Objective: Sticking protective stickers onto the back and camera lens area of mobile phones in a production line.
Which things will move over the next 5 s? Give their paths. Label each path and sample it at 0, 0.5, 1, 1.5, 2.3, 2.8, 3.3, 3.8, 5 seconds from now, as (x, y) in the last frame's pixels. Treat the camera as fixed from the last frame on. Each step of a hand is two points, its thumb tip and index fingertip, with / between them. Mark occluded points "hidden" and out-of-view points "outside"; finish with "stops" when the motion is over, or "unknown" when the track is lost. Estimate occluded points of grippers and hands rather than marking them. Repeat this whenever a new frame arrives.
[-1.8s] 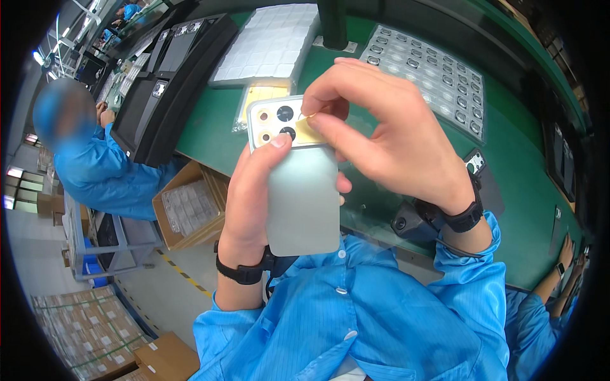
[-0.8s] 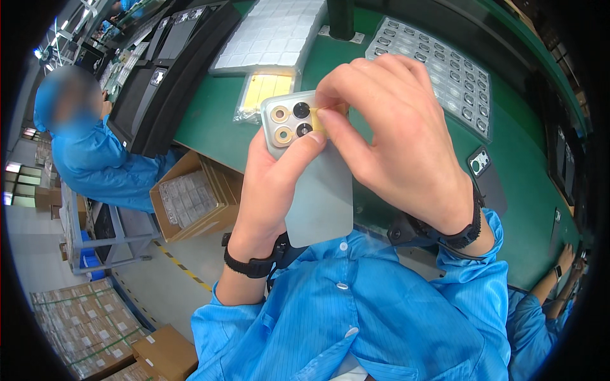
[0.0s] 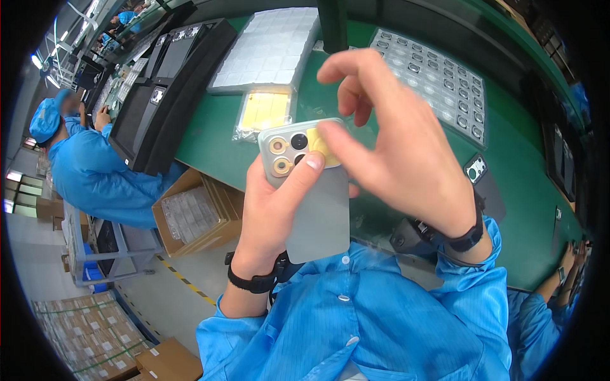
pale blue phone back cover with black inner side: (313, 194) (298, 202) (292, 184) (298, 171) (296, 170) (299, 188) (290, 203) (299, 226) (325, 200)
yellow protective sticker: (322, 147) (307, 152) (292, 136) (309, 119) (301, 127) (303, 144) (293, 151) (310, 175) hidden
left hand: (316, 155)/(327, 136) (280, 158)/(316, 143) (248, 144)/(286, 125) (265, 125)/(295, 114) (263, 134)/(281, 116) (296, 151)/(313, 134) (276, 177)/(293, 140) (286, 198)/(312, 159) (316, 178)/(321, 157)
right hand: (336, 120)/(336, 98) (298, 130)/(292, 147) (292, 125)/(289, 137) (300, 127)/(300, 118) (310, 117)/(306, 104) (303, 123)/(293, 122) (299, 178)/(270, 137) (291, 167)/(290, 170) (320, 157)/(326, 153)

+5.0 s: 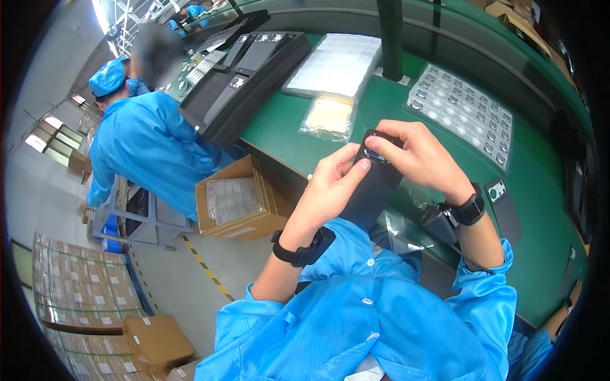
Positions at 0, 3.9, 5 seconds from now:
pale blue phone back cover with black inner side: (504, 211) (389, 154) (379, 157)
small camera lens cover insert: hidden (447, 130) (397, 110)
left hand: (366, 162)/(372, 150) (391, 139)/(400, 130) (379, 132)/(384, 121)
right hand: (372, 143)/(376, 145) (442, 130)/(442, 126) (403, 113)/(394, 107)

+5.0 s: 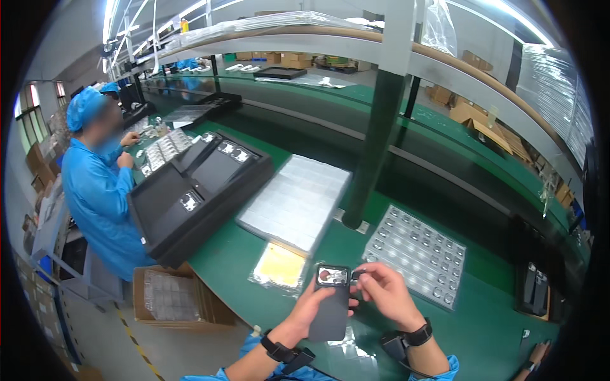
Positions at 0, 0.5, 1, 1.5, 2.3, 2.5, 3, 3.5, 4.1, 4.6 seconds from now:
pale blue phone back cover with black inner side: (330, 303) (349, 306) (351, 314) (352, 314) (349, 324) (356, 326) (350, 329) (353, 323) (351, 334) (357, 339)
small camera lens cover insert: (357, 275) (364, 280) (360, 290) (358, 289) (356, 298) (372, 297) (367, 295) (363, 296) (357, 308) (367, 313)
left hand: (334, 289)/(341, 274) (360, 293)/(366, 272) (362, 304)/(367, 277) (354, 298)/(361, 273) (356, 307)/(365, 280) (369, 307)/(380, 282) (358, 304)/(371, 285) (349, 300)/(358, 283) (348, 311)/(357, 296) (348, 315)/(361, 298)
right hand: (363, 279)/(355, 271) (373, 283)/(372, 275) (367, 296)/(370, 287) (363, 305)/(362, 296) (365, 302)/(369, 295) (376, 301)/(381, 296) (370, 300)/(374, 291) (361, 296)/(359, 280) (356, 305)/(352, 288) (363, 318)/(362, 291)

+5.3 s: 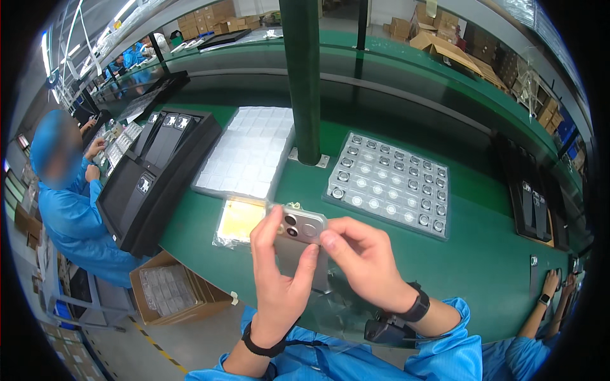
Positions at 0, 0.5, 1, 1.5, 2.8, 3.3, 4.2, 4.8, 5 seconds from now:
pale blue phone back cover with black inner side: (302, 250) (289, 280) (261, 277) (255, 283) (163, 298) (214, 267) (213, 290) (217, 286) (196, 306)
small camera lens cover insert: (302, 228) (281, 251) (247, 247) (245, 253) hidden (196, 238) (193, 262) (245, 272) (268, 275)
clear plastic backing sheet: (334, 300) (334, 300) (309, 274) (318, 293) hidden hidden hidden hidden hidden
long sheet of yellow stickers: hidden hidden hidden hidden (242, 220) (235, 218) (238, 219) (237, 240) (243, 269)
left hand: (303, 249)/(272, 209) (281, 262)/(295, 246) (248, 254)/(260, 240) (244, 262)/(268, 256) (152, 294)/(153, 287) (196, 248)/(214, 232) (193, 272)/(208, 252) (195, 266)/(214, 251) (172, 286)/(193, 271)
right hand: (324, 241)/(313, 235) (305, 247)/(304, 248) (311, 275)/(305, 254) (330, 316)/(324, 301) (256, 238)/(256, 224) (248, 230)/(245, 224) (242, 237)/(245, 232) (244, 282)/(242, 277) (288, 325)/(279, 317)

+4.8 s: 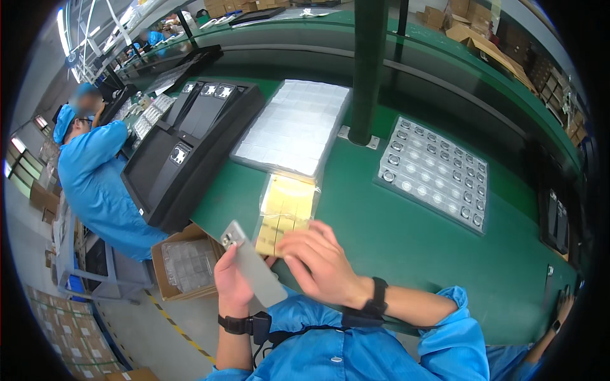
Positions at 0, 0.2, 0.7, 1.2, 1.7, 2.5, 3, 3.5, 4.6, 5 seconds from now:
pale blue phone back cover with black inner side: (254, 266) (231, 287) (379, 282) (311, 188) (275, 227) (337, 240) (359, 264) (282, 326) (294, 151) (342, 246)
small camera lens cover insert: (294, 253) (320, 257) (392, 263) (302, 154) (251, 200) (329, 203) (360, 231) (284, 304) (285, 116) (337, 212)
long sheet of yellow stickers: (285, 217) (291, 248) (421, 297) (342, 208) (352, 227) (373, 218) (378, 235) (343, 262) (349, 195) (363, 201)
left hand: (232, 244)/(253, 229) (205, 265)/(230, 249) (391, 278)/(405, 261) (305, 161)/(315, 156) (260, 207)/(263, 193) (330, 213)/(342, 200) (360, 238)/(375, 232) (284, 308)/(297, 299) (291, 124)/(296, 121) (337, 221)/(349, 210)
right hand: (290, 263)/(289, 257) (335, 310)/(327, 302) (443, 266)/(457, 257) (375, 246)/(371, 225) (402, 254)/(398, 238) (404, 248)/(400, 233) (386, 306)/(389, 283) (369, 340)/(357, 318) (386, 259)/(374, 251) (396, 265)/(390, 247)

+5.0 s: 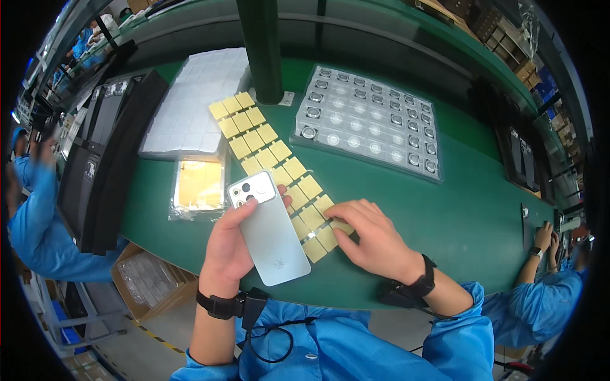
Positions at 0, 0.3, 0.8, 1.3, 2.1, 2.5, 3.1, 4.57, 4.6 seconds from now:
pale blue phone back cover with black inner side: (270, 229) (268, 225) (293, 235) (292, 237) (300, 239) (315, 277) (320, 287) (337, 284) (340, 286)
small camera lens cover insert: (254, 190) (253, 184) (284, 197) (284, 197) (300, 200) (318, 239) (322, 250) hidden hidden
yellow protective sticker: hidden hidden hidden (336, 231) (339, 214) (338, 256) (342, 264) (360, 252) (359, 252)
left hand: (254, 201)/(271, 184) (255, 195)/(270, 180) (283, 207)/(299, 190) (284, 207)/(300, 190) (301, 211)/(316, 193) (315, 255)/(332, 219) (300, 257)/(327, 225) (346, 269)/(339, 233) (348, 267)/(342, 232)
right hand: (340, 237)/(327, 218) (344, 229)/(334, 214) (342, 232)/(332, 219) (346, 228)/(343, 220) (350, 209)/(349, 198) (349, 248)/(360, 237) (356, 254)/(364, 249) (367, 222)/(376, 196) (375, 210)/(386, 177)

